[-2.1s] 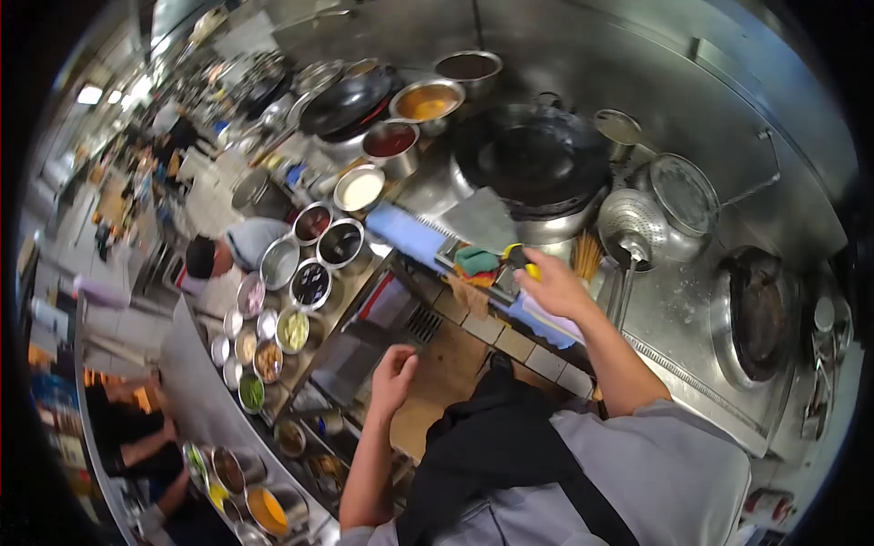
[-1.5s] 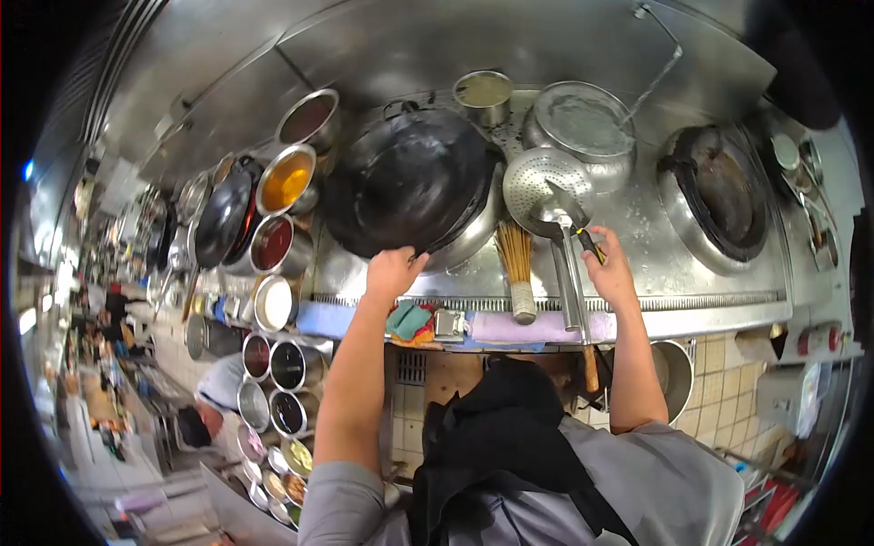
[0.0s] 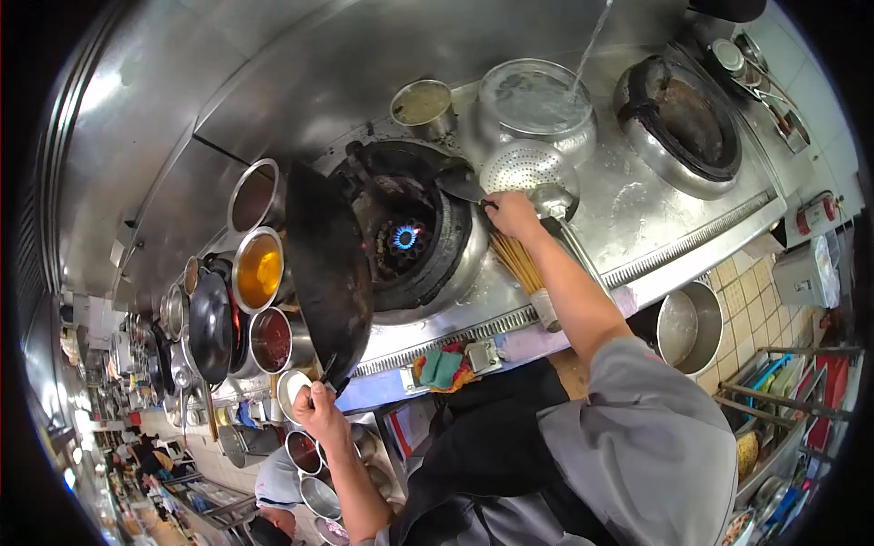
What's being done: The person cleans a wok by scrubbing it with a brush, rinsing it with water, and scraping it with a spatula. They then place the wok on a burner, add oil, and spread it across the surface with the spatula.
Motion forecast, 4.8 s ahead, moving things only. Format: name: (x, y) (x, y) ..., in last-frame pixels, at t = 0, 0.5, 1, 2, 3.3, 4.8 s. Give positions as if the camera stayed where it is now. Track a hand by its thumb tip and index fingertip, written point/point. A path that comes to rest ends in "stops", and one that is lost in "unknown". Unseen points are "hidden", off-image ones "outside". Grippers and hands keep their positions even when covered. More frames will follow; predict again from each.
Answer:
black wok with loop handles: (329, 270) (339, 258) (349, 253) (328, 270) (309, 283) (321, 277)
metal scraper with black and yellow handle: (471, 190) (476, 180) (469, 176) (476, 186) (465, 173) (453, 176)
left hand: (315, 381)/(318, 408) (317, 383)/(319, 411) (324, 377)/(325, 407) (339, 381)/(331, 408) (355, 387)/(341, 409) (360, 388)/(341, 409)
right hand: (491, 209)/(490, 200) (501, 195)/(495, 186) (495, 192)/(496, 191) (496, 195)/(500, 194) (487, 176)/(493, 182) (469, 184)/(470, 182)

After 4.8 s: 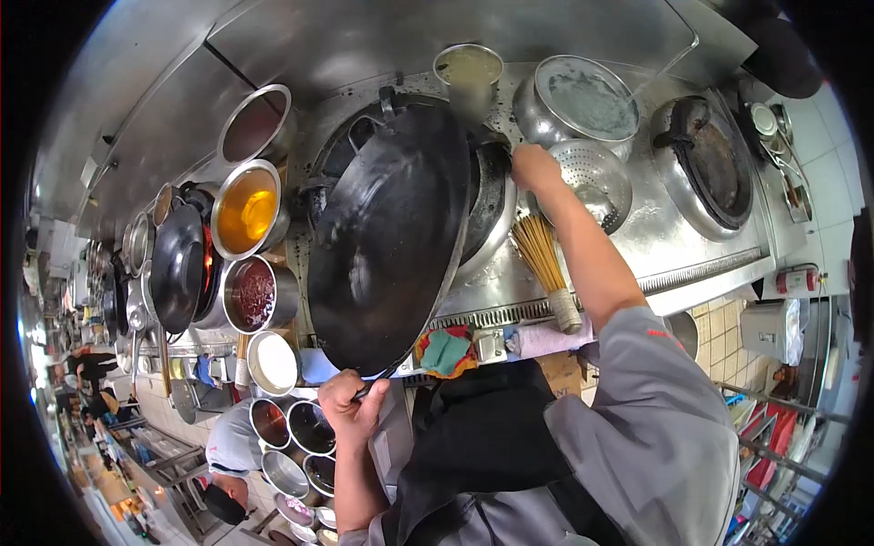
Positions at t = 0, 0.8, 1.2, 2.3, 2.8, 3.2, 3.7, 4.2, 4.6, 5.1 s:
black wok with loop handles: (388, 243) (410, 224) (410, 237) (416, 269) stops
metal scraper with black and yellow handle: (503, 153) (508, 136) (500, 123) (477, 103) (433, 87) (467, 94) (514, 135) (506, 131) (505, 122) (497, 115)
left hand: (388, 379)/(358, 401) (418, 367)/(384, 392) (414, 384)/(384, 402) (412, 421)/(386, 417) (417, 422)/(390, 421) (414, 423)/(385, 418) stops
right hand: (519, 166)/(518, 164) (530, 143)/(522, 134) (524, 138)/(517, 131) (501, 111)/(494, 103) (456, 90)/(446, 84) (488, 99)/(480, 91) (534, 146)/(527, 136) (530, 141)/(522, 133) (527, 133)/(519, 126) (518, 127)/(509, 118)

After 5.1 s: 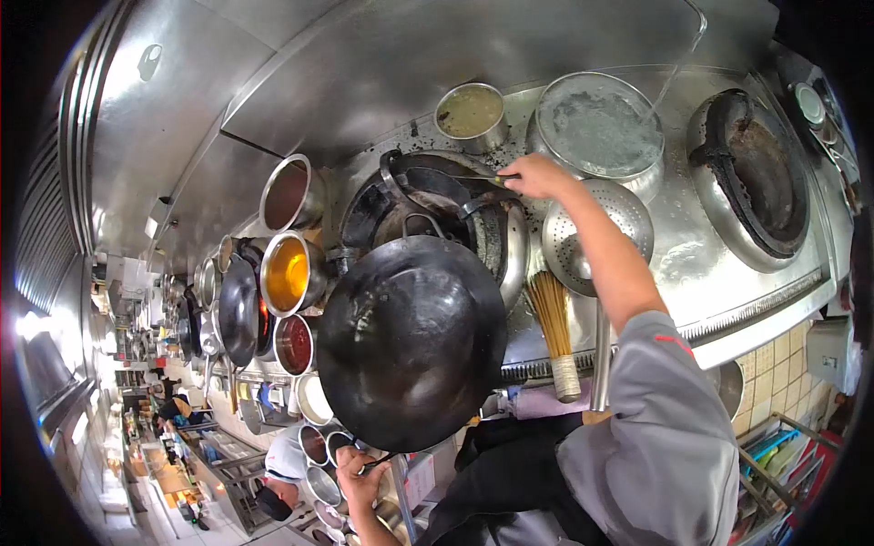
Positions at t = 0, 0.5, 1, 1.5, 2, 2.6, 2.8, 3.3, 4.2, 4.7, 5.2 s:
black wok with loop handles: (411, 343) (411, 343) (407, 340) (396, 279) (385, 274) (373, 301) (382, 308) (378, 310) (371, 310) stops
metal scraper with black and yellow handle: (485, 176) (495, 189) (480, 163) (369, 245) (322, 373) (314, 315) (316, 311) (317, 305) (311, 300) (325, 287) (323, 286)
left hand: (393, 467)/(371, 463) (395, 467)/(373, 461) (396, 460)/(372, 455) (434, 376)/(424, 377) (450, 362)/(437, 344) (452, 415)/(433, 374) (452, 413)/(437, 374) (447, 417)/(444, 385) (438, 415)/(435, 383) (399, 470)/(398, 453) (506, 505)/(513, 502)
right hand: (508, 186)/(501, 175) (514, 199)/(509, 189) (490, 169)/(489, 159) (394, 261)/(364, 233) (336, 378)/(335, 371) (327, 324)/(331, 318) (319, 311)/(321, 303) (317, 302)/(320, 295) (306, 294)/(309, 290) (317, 277)/(319, 270) (328, 282)/(330, 275)

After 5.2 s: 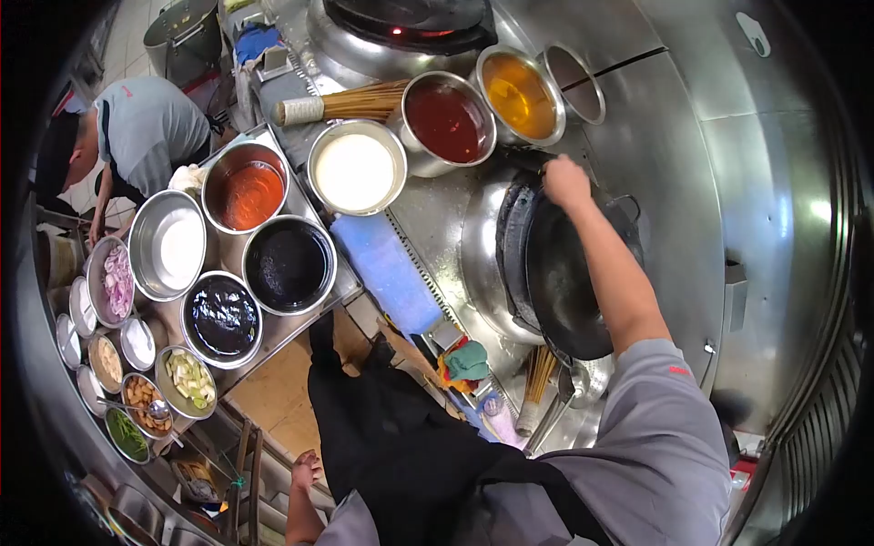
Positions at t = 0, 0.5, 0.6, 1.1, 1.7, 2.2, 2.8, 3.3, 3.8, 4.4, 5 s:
metal scraper with black and yellow handle: (533, 164) (563, 191) (572, 188) hidden hidden (561, 180) (563, 178) (537, 161) (532, 171) (606, 171) (576, 162)
left hand: (312, 454)/(314, 453) (288, 405)/(292, 399) (280, 411)/(284, 410) (277, 438)/(276, 431) (283, 447)/(282, 444) (273, 419)/(273, 415) (272, 438)/(276, 436) (269, 418)/(273, 419) (259, 412)/(263, 413) (250, 404)/(255, 407) (286, 448)/(288, 449)
right hand: (550, 181)/(550, 177) (582, 208)/(581, 192) (592, 201)/(592, 189) (562, 171)/(562, 170) (548, 158)/(548, 159) (585, 182)/(583, 168) (582, 189)/(579, 179) (558, 169)/(558, 170) (544, 189)/(545, 186) (624, 180)/(622, 171) (598, 165)/(591, 155)

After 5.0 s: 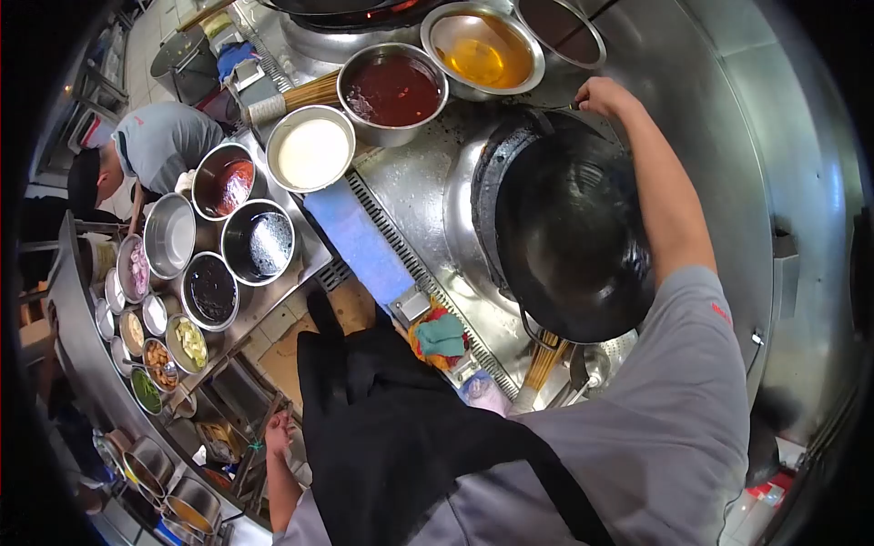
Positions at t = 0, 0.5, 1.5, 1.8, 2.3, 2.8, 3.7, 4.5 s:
metal scraper with black and yellow handle: (560, 108) (548, 109) (564, 106) (566, 112) (523, 115) (503, 115) (551, 121) (527, 109)
left hand: (282, 411)/(287, 413) (278, 414)/(282, 416) (283, 415)/(288, 416) (281, 410)/(285, 411) (280, 404)/(284, 406) (282, 405)/(288, 406) (274, 383)/(280, 383) (249, 400)/(256, 397)
right hand: (585, 108)/(578, 98) (572, 115)/(563, 104) (593, 113)/(583, 102) (589, 119)/(585, 107) (549, 114)/(552, 105) (530, 121)/(532, 120) (551, 137)/(553, 143) (516, 118)/(529, 125)

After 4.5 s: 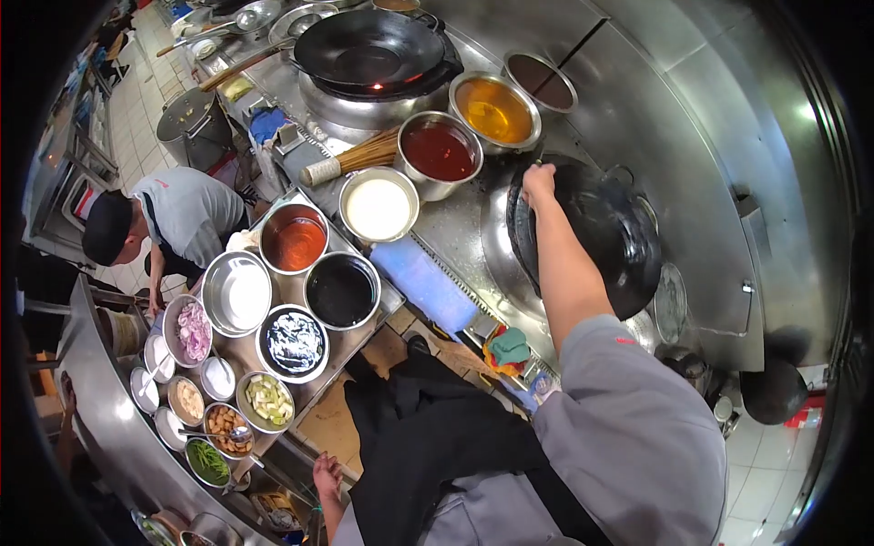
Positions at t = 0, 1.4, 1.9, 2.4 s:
black wok with loop handles: (594, 239) (610, 264) (585, 304) (597, 300)
metal scraper with black and yellow handle: (538, 156) (641, 406) (647, 391) (648, 408)
left hand: (322, 456)/(326, 452) (594, 330)/(588, 321) (574, 396)/(561, 397) (599, 377)/(589, 378)
right hand: (532, 164)/(540, 168) (635, 422)/(634, 417) (636, 411)/(638, 405) (640, 424)/(644, 417)

